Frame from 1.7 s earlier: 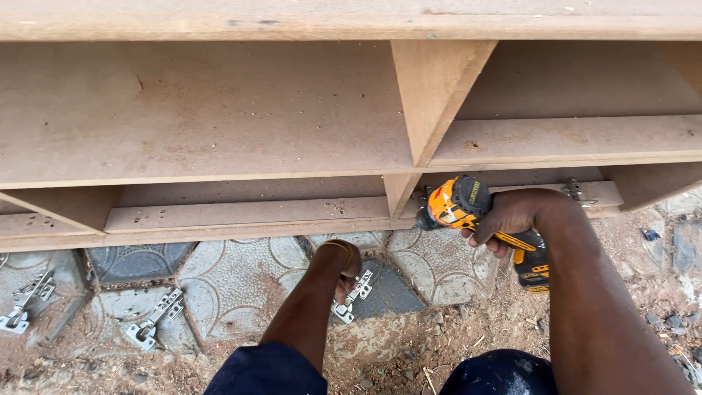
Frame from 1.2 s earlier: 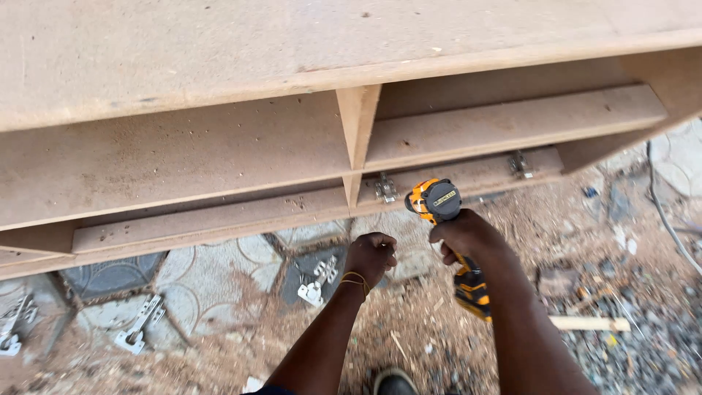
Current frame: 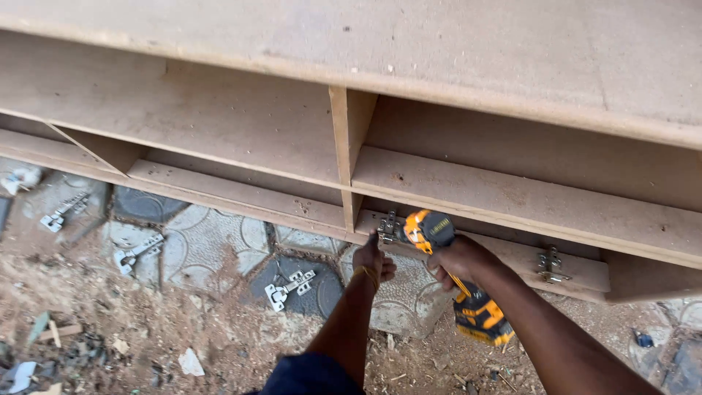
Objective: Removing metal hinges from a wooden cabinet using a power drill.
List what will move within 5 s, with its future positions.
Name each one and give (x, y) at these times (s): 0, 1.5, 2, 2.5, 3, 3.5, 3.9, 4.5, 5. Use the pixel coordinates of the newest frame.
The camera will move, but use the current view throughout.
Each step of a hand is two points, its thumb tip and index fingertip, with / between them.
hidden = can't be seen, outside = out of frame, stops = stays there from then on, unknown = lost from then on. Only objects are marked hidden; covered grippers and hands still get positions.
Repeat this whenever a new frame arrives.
yellow and black cordless drill: (455, 269) (426, 251) (420, 244) (429, 256) (428, 254) (426, 253) (425, 252) (429, 253) (445, 255)
silver metal cabinet hinge: (389, 227) (377, 228) (375, 232) (371, 223) (364, 221) stops
left hand: (376, 229)/(383, 252) (378, 247)/(384, 250) (378, 248)/(377, 247) (377, 245)/(365, 233) (383, 236)/(384, 222) (381, 233)/(385, 224) (372, 223)/(378, 220) (380, 230)/(382, 225) (395, 288)/(395, 291)
right hand: (436, 267)/(439, 272) (406, 237)/(411, 241) (410, 247)/(412, 252) (411, 247)/(413, 250) (410, 245)/(412, 247) (408, 243)/(411, 243) (403, 244)/(409, 242) (407, 245)/(412, 246) (420, 248)/(425, 244)

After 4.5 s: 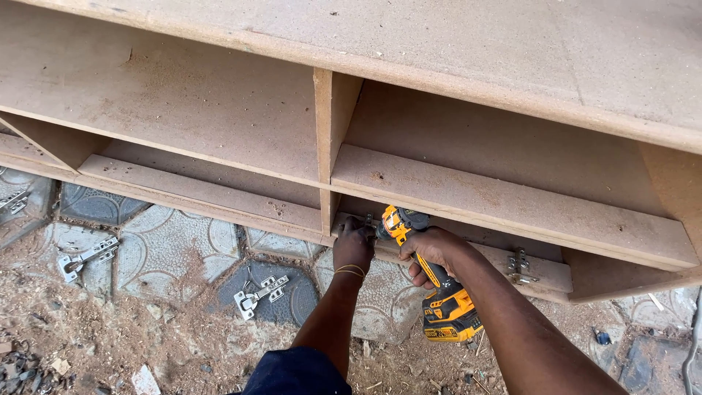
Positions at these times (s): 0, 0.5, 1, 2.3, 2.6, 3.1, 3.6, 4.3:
left hand: (372, 241)/(375, 236) (387, 302)/(387, 305) (366, 304)/(363, 306) (380, 257)/(372, 230) (382, 255)/(376, 233) (382, 253)/(375, 232) stops

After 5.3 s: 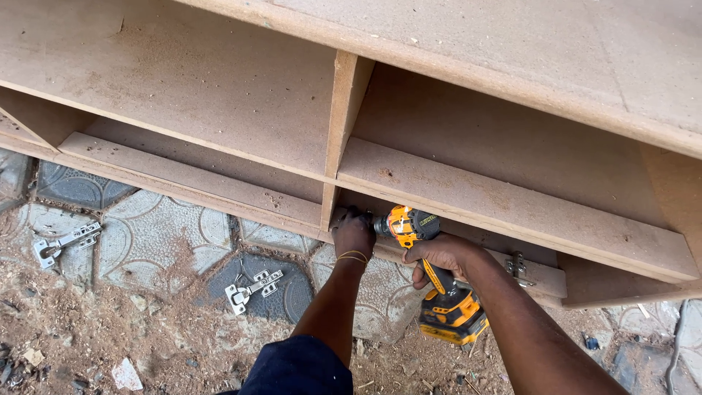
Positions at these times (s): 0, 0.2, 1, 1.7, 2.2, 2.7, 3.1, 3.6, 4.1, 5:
yellow and black cordless drill: (432, 269) (436, 268) (442, 260) (431, 262) (429, 261) (426, 260) (426, 261) (412, 263) (416, 262) (428, 265)
left hand: (372, 226)/(375, 222) (375, 229)/(375, 227) (344, 297)/(342, 293) (371, 251)/(370, 231) (373, 249)/(367, 228) (371, 249)/(367, 229) (370, 248)/(368, 230) (372, 245)/(370, 230) (371, 242)/(370, 228) (360, 226)/(355, 226)
right hand: (407, 260)/(412, 260) (410, 262)/(417, 260) (419, 262)/(424, 255) (411, 255)/(414, 255) (409, 256)/(412, 256) (408, 256)/(409, 256) (407, 255)/(409, 257) (387, 249)/(394, 257) (394, 249)/(400, 253) (406, 255)/(410, 256)

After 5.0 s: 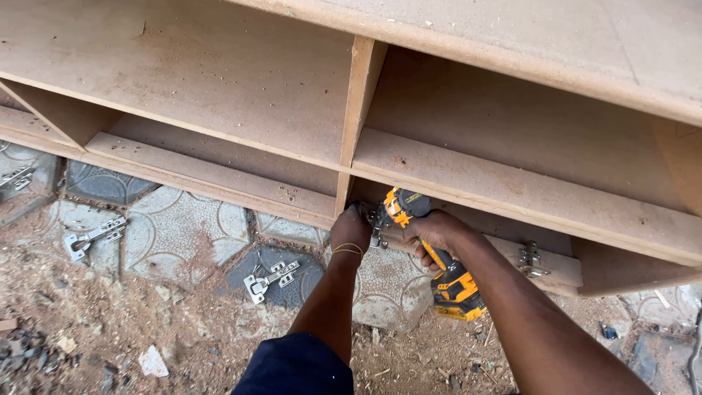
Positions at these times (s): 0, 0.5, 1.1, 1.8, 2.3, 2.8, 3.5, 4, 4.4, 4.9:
yellow and black cordless drill: (432, 250) (439, 252) (432, 248) (430, 247) (431, 246) (450, 254) (470, 259) (469, 261) (470, 262) (460, 254)
silver metal cabinet hinge: (377, 226) (377, 226) (377, 226) (377, 226) (377, 226) (377, 226) (394, 227) (388, 224) (390, 221) (390, 229)
left hand: (366, 215)/(362, 216) (363, 282)/(363, 281) (381, 243)/(379, 225) (382, 242)/(381, 215) (381, 240)/(379, 218) (384, 238)/(379, 214) (381, 239)/(379, 221) (376, 232)/(381, 212) (374, 235)/(383, 219) (378, 230)/(384, 212)
right hand: (411, 240)/(415, 242) (419, 237)/(421, 238) (413, 236)/(415, 239) (410, 233)/(415, 237) (409, 231)/(415, 235) (423, 251)/(431, 253) (437, 263)/(452, 273) (441, 264)/(437, 258) (441, 266)/(439, 259) (434, 255)/(435, 254)

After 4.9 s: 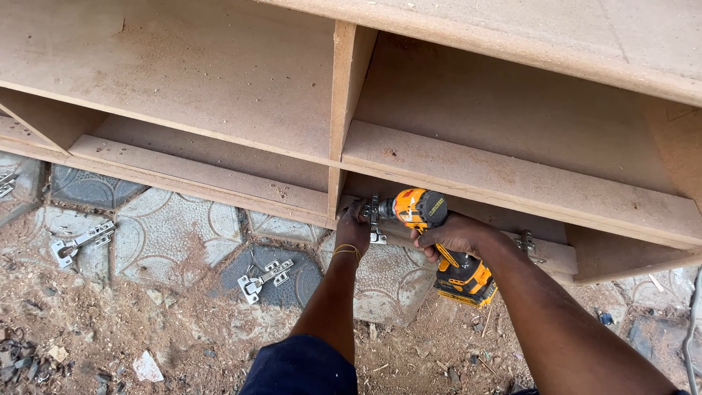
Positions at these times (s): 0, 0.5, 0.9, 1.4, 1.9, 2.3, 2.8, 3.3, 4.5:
yellow and black cordless drill: (443, 241) (429, 238) (433, 239) (450, 251) (543, 291) (643, 332) (644, 315) (644, 315) (633, 313)
silver metal cabinet hinge: (374, 219) (371, 213) (373, 215) (348, 292) (343, 301) stops
silver metal cabinet hinge: (526, 246) (526, 246) (526, 246) (526, 246) (526, 246) (526, 246) (546, 256) (555, 271) (564, 270)
left hand: (363, 221)/(368, 202) (356, 209)/(353, 204) (366, 208)/(351, 201) (352, 272)/(347, 274) (401, 265)/(398, 266) (509, 266)/(502, 263) (538, 257)/(539, 271) (540, 295)/(542, 300) (542, 275)/(535, 240)
right hand: (417, 244)/(418, 242) (405, 241)/(407, 237) (411, 244)/(415, 241) (424, 259)/(423, 252) (510, 293)/(510, 286) (609, 315)/(608, 312) (622, 301)/(617, 300) (618, 295)/(616, 296) (607, 290)/(606, 291)

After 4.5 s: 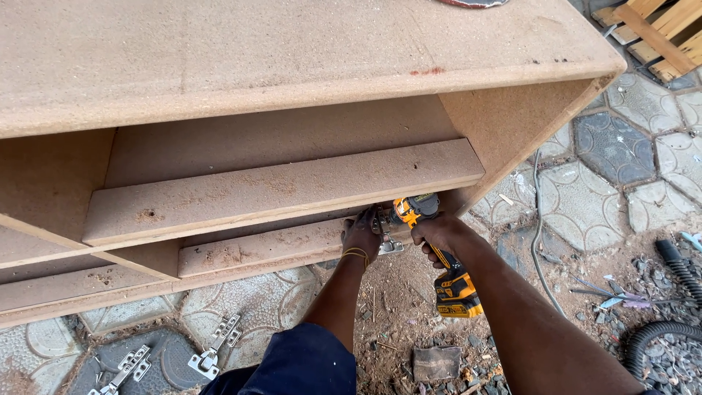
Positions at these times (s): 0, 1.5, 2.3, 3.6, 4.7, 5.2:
yellow and black cordless drill: (441, 252) (431, 250) (432, 251) (431, 254) (390, 264) (400, 253)
left hand: (388, 237)/(375, 207) (386, 234)/(376, 209) (390, 234)/(385, 213) (329, 292)/(322, 290) (263, 302)/(263, 300) (288, 272)/(284, 269)
right hand: (419, 241)/(420, 241) (416, 241)/(416, 242) (418, 239)/(417, 239) (414, 241)/(413, 240) (377, 278)/(372, 274) (382, 265)/(373, 259)

